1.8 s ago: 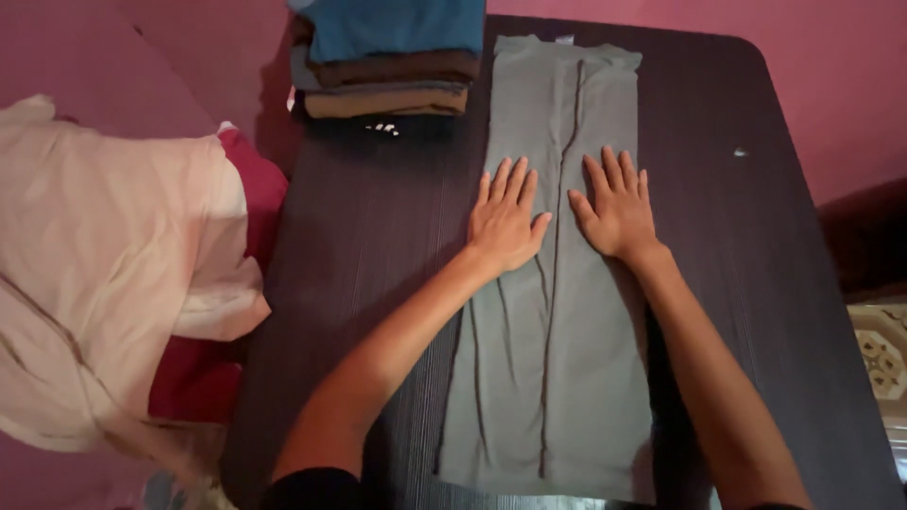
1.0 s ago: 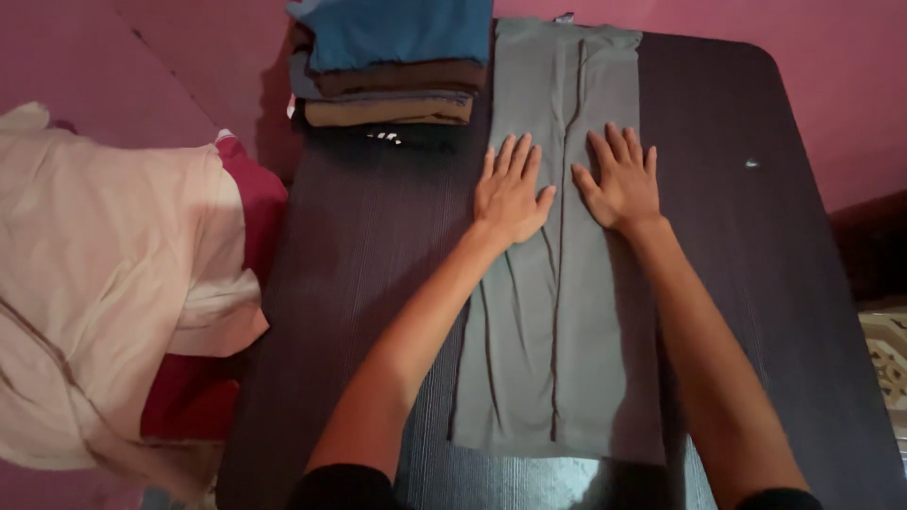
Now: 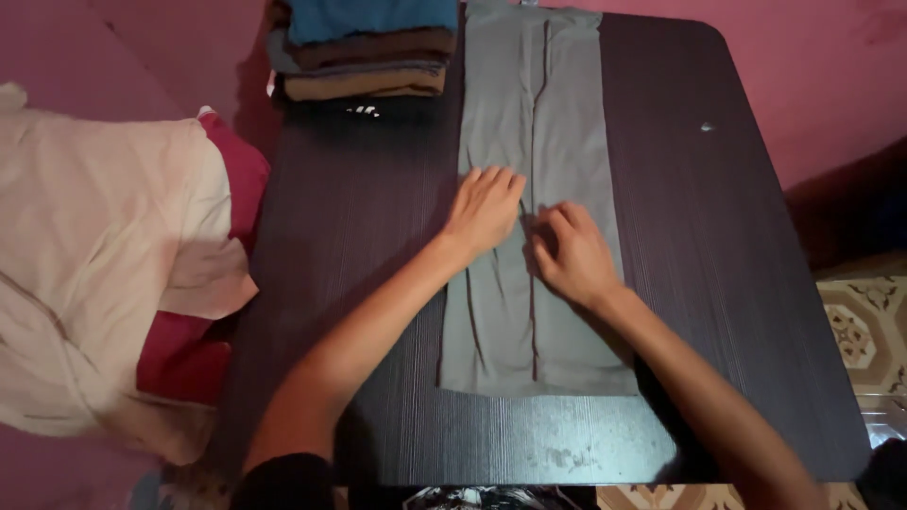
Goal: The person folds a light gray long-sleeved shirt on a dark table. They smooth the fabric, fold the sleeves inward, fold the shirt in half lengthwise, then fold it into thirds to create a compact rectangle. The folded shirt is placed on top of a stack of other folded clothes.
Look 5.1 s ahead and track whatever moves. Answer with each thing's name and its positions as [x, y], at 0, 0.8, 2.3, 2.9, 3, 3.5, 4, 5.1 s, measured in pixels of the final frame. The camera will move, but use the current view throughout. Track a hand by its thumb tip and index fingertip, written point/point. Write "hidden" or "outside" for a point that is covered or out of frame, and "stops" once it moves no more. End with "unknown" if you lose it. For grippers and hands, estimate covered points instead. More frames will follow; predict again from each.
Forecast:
light gray shirt: [536, 195] [536, 195] [536, 199] [536, 221] [539, 218] [541, 203] [536, 180] [526, 161]
left hand: [514, 201]/[514, 186] [529, 407]/[534, 374] [518, 382]/[528, 384] [526, 423]/[538, 407] [525, 412]/[542, 378] [534, 299]/[541, 293] [527, 209]/[539, 197] [508, 142]/[496, 123]
right hand: [536, 245]/[539, 227] [561, 376]/[557, 360] [554, 397]/[545, 379] [559, 423]/[551, 416] [564, 406]/[555, 386] [573, 316]/[571, 308] [553, 219]/[551, 207] [545, 144]/[559, 122]

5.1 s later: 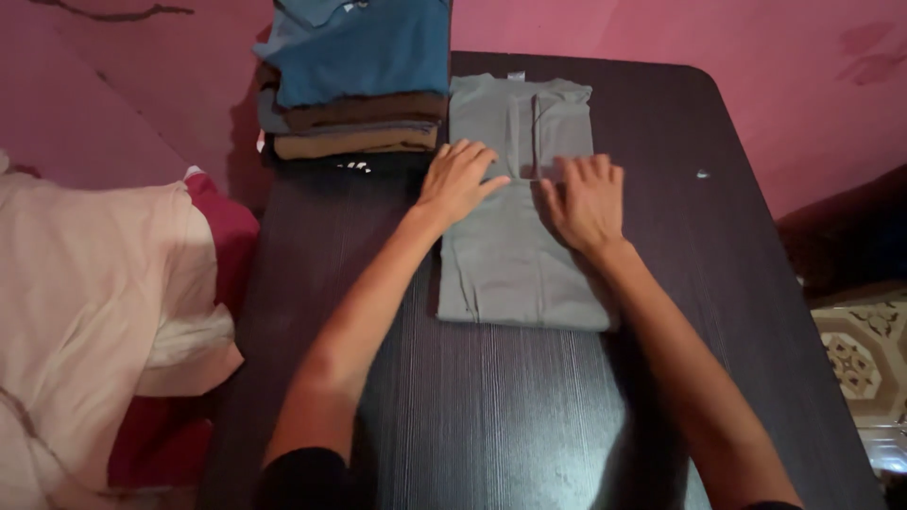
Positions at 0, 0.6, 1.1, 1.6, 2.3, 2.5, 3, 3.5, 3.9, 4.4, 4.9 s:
light gray shirt: [523, 198] [524, 193] [530, 202] [529, 202] [525, 199] [528, 197] [528, 199] [529, 196] [521, 196] [522, 215] [520, 218]
left hand: [504, 181]/[491, 163] [453, 302]/[434, 295] [445, 296]/[443, 292] [434, 309]/[432, 304] [464, 201]/[450, 172] [465, 197]/[447, 173] [464, 165]/[440, 145] [470, 231]/[449, 202] [443, 307]/[441, 304] [433, 335]/[427, 331] [436, 313]/[424, 315]
right hand: [542, 184]/[556, 162] [600, 295]/[617, 278] [606, 311]/[627, 292] [612, 320]/[619, 308] [581, 210]/[600, 195] [594, 200]/[603, 194] [595, 194]/[626, 179] [578, 259]/[600, 226] [581, 321]/[576, 309] [588, 337]/[592, 330] [583, 322]/[584, 320]

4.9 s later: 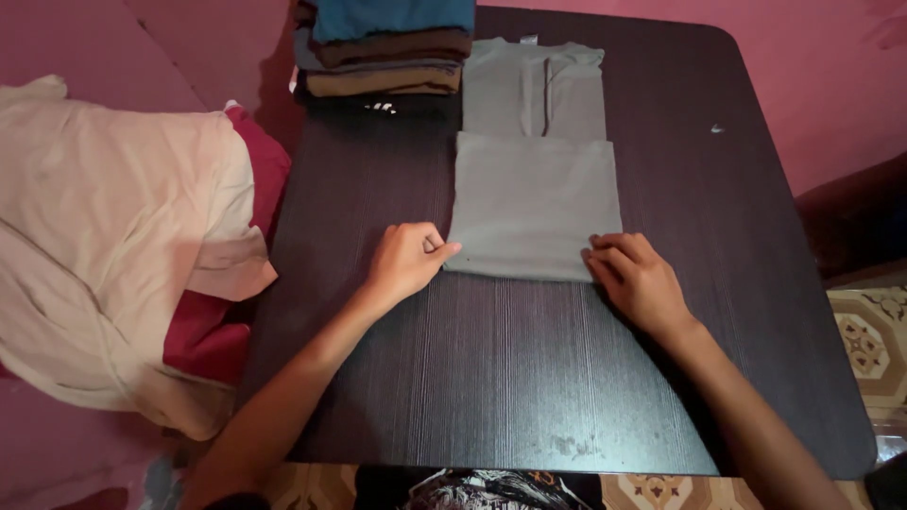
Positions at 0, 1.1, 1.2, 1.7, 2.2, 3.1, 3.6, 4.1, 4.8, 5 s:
light gray shirt: [534, 162] [533, 159] [533, 159] [533, 159] [533, 159] [527, 186] [520, 268] [525, 275] [530, 241] [535, 213]
left hand: [454, 251]/[442, 254] [519, 203]/[481, 160] [520, 202]/[481, 161] [546, 207]/[522, 159] [509, 193]/[490, 148] [508, 227]/[489, 175] [493, 327]/[487, 268] [455, 436]/[477, 360] [468, 297]/[469, 303] [473, 195]/[477, 190]
right hand: [590, 262]/[591, 259] [572, 196]/[599, 163] [569, 194]/[598, 163] [528, 200]/[538, 158] [553, 183]/[571, 148] [554, 217]/[574, 177] [546, 315]/[568, 261] [567, 449]/[563, 357] [646, 356]/[623, 337] [659, 250]/[658, 229]

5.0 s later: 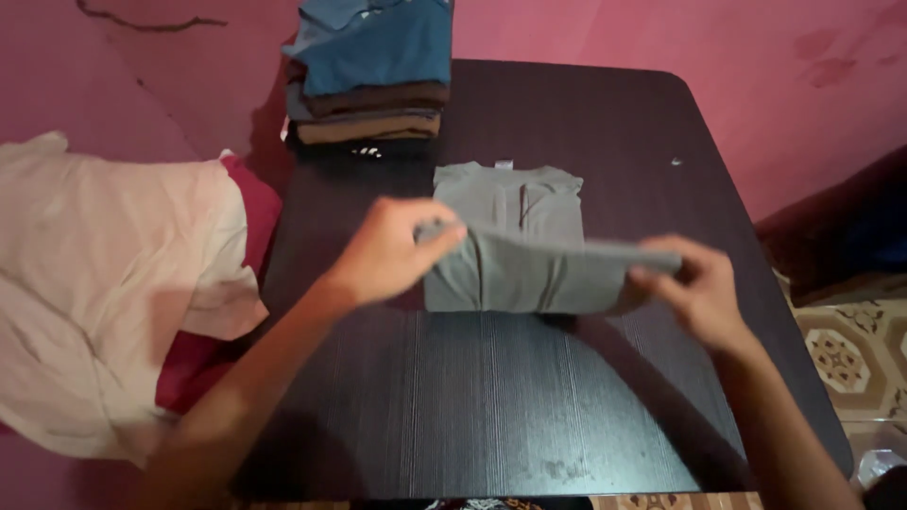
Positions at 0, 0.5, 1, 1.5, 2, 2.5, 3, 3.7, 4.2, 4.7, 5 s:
light gray shirt: [517, 248] [515, 222] [525, 219] [514, 215] [512, 217] [513, 221] [511, 219] stops
left hand: [457, 236]/[461, 231] [456, 150]/[446, 145] [458, 175]/[439, 170] [454, 248]/[438, 255] [444, 232]/[436, 247] [458, 190]/[436, 194] [445, 167]/[436, 174] [436, 150]/[434, 160] [438, 247]/[419, 250] [432, 269]/[426, 272] [428, 270]/[426, 275]
right hand: [636, 279]/[633, 259] [570, 171]/[581, 170] [585, 193]/[617, 174] [585, 243]/[602, 252] [582, 248]/[597, 256] [581, 190]/[595, 196] [585, 178]/[597, 187] [580, 169]/[593, 171] [590, 259]/[601, 266] [580, 282]/[589, 273] [590, 275]/[593, 272]

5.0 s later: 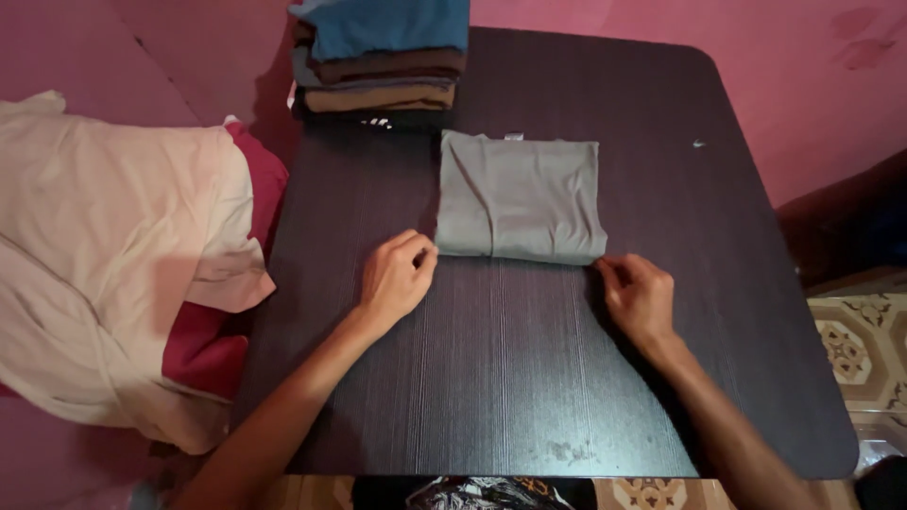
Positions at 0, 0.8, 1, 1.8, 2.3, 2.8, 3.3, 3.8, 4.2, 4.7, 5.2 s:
light gray shirt: [519, 197] [517, 202] [515, 204] [506, 199] [515, 205] [515, 205] [522, 199] [543, 210] [539, 212] [538, 206] [535, 203]
left hand: [432, 253]/[430, 259] [430, 244]/[421, 256] [438, 232]/[421, 240] [430, 189]/[426, 204] [499, 196]/[471, 160] [485, 197]/[478, 160] [489, 199]/[480, 174] [504, 231]/[491, 230] [491, 179]/[460, 159] [493, 174]/[472, 145] [482, 178]/[485, 151]
right hand: [597, 265]/[600, 262] [594, 270]/[599, 263] [587, 259]/[597, 251] [555, 186]/[568, 166] [536, 185]/[557, 157] [550, 232]/[552, 221] [566, 226]/[568, 226] [583, 192]/[581, 183] [583, 189]/[616, 175] [586, 178]/[617, 154] [584, 187]/[584, 157]

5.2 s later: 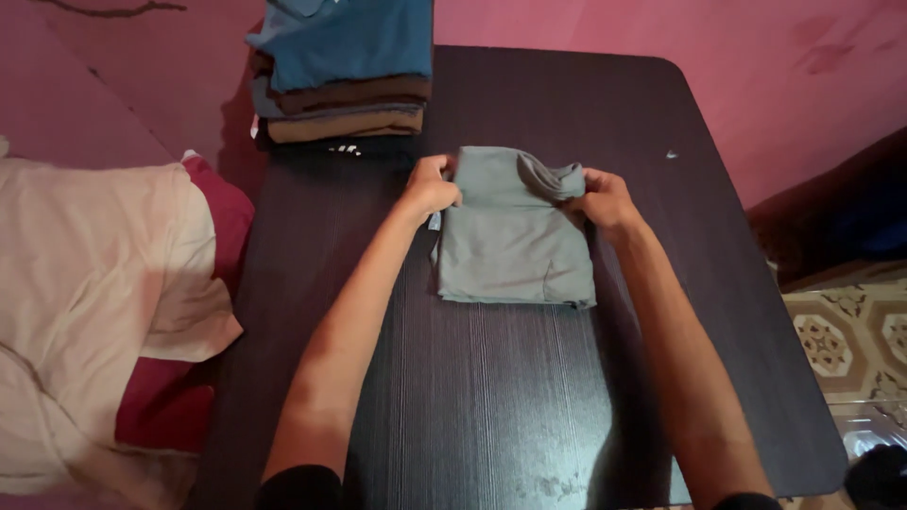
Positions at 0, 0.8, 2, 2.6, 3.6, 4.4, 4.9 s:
light gray shirt: [514, 227] [511, 218] [526, 207] [508, 265] [507, 254] stops
left hand: [460, 202]/[463, 175] [470, 174]/[466, 152] [452, 205]/[476, 186] [455, 356]/[453, 318] [446, 329]/[439, 333] [453, 192]/[448, 182] [442, 184]/[441, 169]
right hand: [563, 210]/[562, 180] [556, 185]/[564, 164] [581, 223]/[597, 215] [570, 348]/[565, 321] [577, 329]/[583, 324] [537, 193]/[552, 170] [538, 193]/[556, 166]

